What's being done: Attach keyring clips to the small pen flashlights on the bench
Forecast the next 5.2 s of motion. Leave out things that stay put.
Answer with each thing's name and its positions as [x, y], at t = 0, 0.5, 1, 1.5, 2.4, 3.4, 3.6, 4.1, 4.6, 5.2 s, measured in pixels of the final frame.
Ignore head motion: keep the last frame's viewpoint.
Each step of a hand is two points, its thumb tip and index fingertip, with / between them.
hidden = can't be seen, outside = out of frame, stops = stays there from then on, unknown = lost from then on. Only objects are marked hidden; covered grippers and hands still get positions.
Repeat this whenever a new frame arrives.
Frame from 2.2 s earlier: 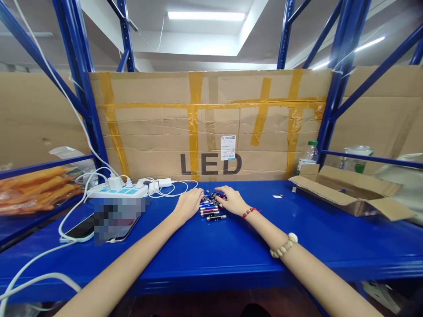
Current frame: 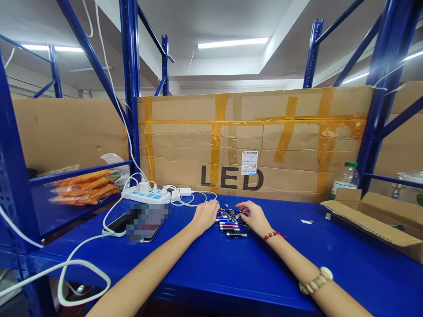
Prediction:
left hand: [220, 206]/[218, 207] [218, 205]/[218, 207] [219, 205]/[218, 206] [220, 205]/[218, 207] [220, 206]/[219, 207] [225, 207]/[225, 206] [228, 210]/[229, 208] [228, 208]/[230, 205] [230, 209]/[233, 203] [229, 210]/[231, 207]
right hand: [243, 214]/[236, 208] [245, 214]/[235, 207] [245, 212]/[237, 206] [245, 215]/[236, 207] [245, 215]/[236, 208] [241, 212]/[236, 205] [236, 207]/[233, 199] [233, 205]/[233, 197] stops

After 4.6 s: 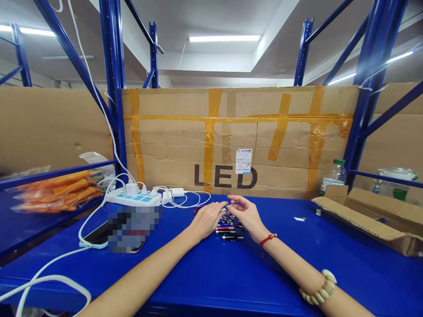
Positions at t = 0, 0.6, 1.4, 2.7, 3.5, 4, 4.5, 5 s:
left hand: [225, 211]/[228, 204] [224, 212]/[226, 208] [225, 213]/[226, 209] [225, 213]/[226, 211] [223, 221]/[227, 221] [224, 220]/[232, 218] [224, 217]/[231, 215] [224, 217]/[226, 218]
right hand: [228, 208]/[228, 198] [227, 208]/[227, 199] [227, 208]/[226, 201] [226, 213]/[226, 213] [228, 219]/[231, 222] [228, 218]/[233, 223] [227, 221]/[236, 219] [228, 218]/[234, 220]

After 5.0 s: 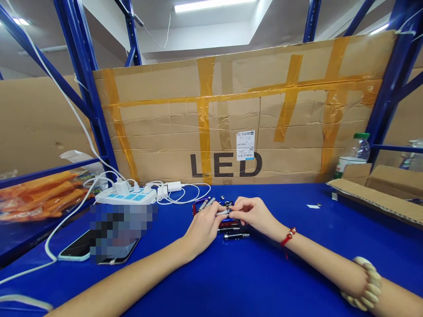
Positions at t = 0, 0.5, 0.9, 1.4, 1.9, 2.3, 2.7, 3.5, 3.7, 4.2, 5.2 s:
left hand: [224, 214]/[227, 214] [225, 218]/[225, 225] [225, 217]/[227, 224] [225, 213]/[233, 206] [214, 199]/[218, 199] [213, 197]/[216, 198] [215, 198]/[217, 198] [221, 205]/[226, 205] [221, 207]/[227, 209] [224, 208]/[224, 204] [227, 211]/[230, 209]
right hand: [228, 217]/[237, 216] [229, 226]/[238, 223] [229, 226]/[240, 223] [227, 213]/[233, 217] [242, 196]/[237, 196] [248, 198]/[243, 198] [272, 189]/[276, 190] [238, 209]/[233, 208] [239, 212]/[234, 210] [240, 212]/[238, 210] [248, 206]/[248, 213]

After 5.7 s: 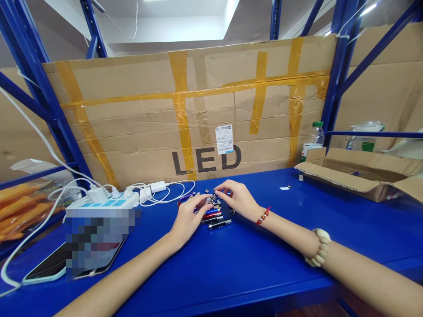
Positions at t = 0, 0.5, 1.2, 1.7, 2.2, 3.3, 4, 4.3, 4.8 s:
right hand: [217, 192]/[216, 192] [209, 202]/[208, 205] [220, 206]/[214, 207] [223, 210]/[216, 210] [223, 206]/[219, 207] [215, 200]/[209, 199] [244, 191]/[246, 194] [244, 196]/[244, 196] [240, 196]/[240, 196]

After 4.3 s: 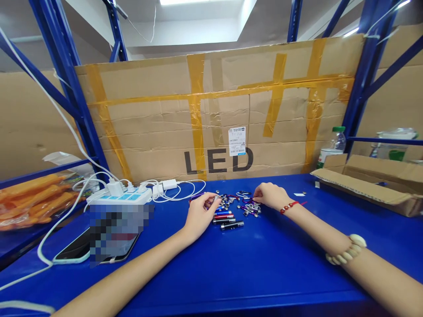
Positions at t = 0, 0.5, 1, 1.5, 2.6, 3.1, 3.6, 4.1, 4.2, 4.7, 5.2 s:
small metal keyring clip with cap: [217, 198] [216, 198] [219, 198] [221, 197] [224, 198] [222, 199] [223, 200] [226, 209] [226, 209] [225, 207] [223, 204]
left hand: [221, 199]/[221, 200] [219, 199]/[220, 201] [221, 199]/[222, 201] [218, 198]/[223, 198] [222, 202]/[227, 195] [220, 200]/[226, 198] [220, 202]/[227, 201] [223, 211]/[227, 214] [223, 212]/[225, 215] [221, 208]/[224, 211] [222, 204]/[229, 201]
right hand: [256, 199]/[256, 199] [252, 199]/[252, 199] [228, 200]/[227, 200] [225, 195]/[225, 196] [225, 197]/[225, 202] [223, 199]/[224, 198] [227, 203]/[226, 204] [226, 209]/[231, 214] [225, 211]/[233, 214] [223, 207]/[231, 210] [223, 203]/[229, 207]

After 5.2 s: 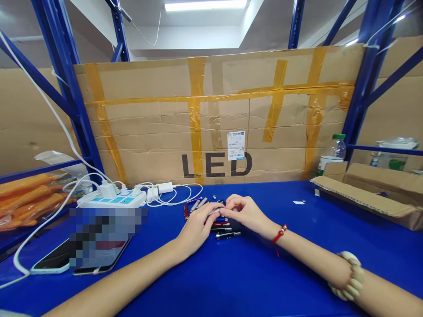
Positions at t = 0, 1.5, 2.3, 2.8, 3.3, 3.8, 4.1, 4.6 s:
left hand: [218, 212]/[226, 208] [219, 218]/[228, 219] [218, 215]/[227, 209] [219, 213]/[226, 206] [218, 211]/[224, 206] [215, 208]/[221, 205] [215, 208]/[221, 205] [216, 211]/[223, 209]
right hand: [219, 211]/[225, 214] [222, 216]/[225, 221] [221, 216]/[229, 218] [220, 212]/[226, 213] [221, 207]/[224, 210] [219, 209]/[220, 204] [220, 209]/[217, 203] [221, 211]/[219, 208]

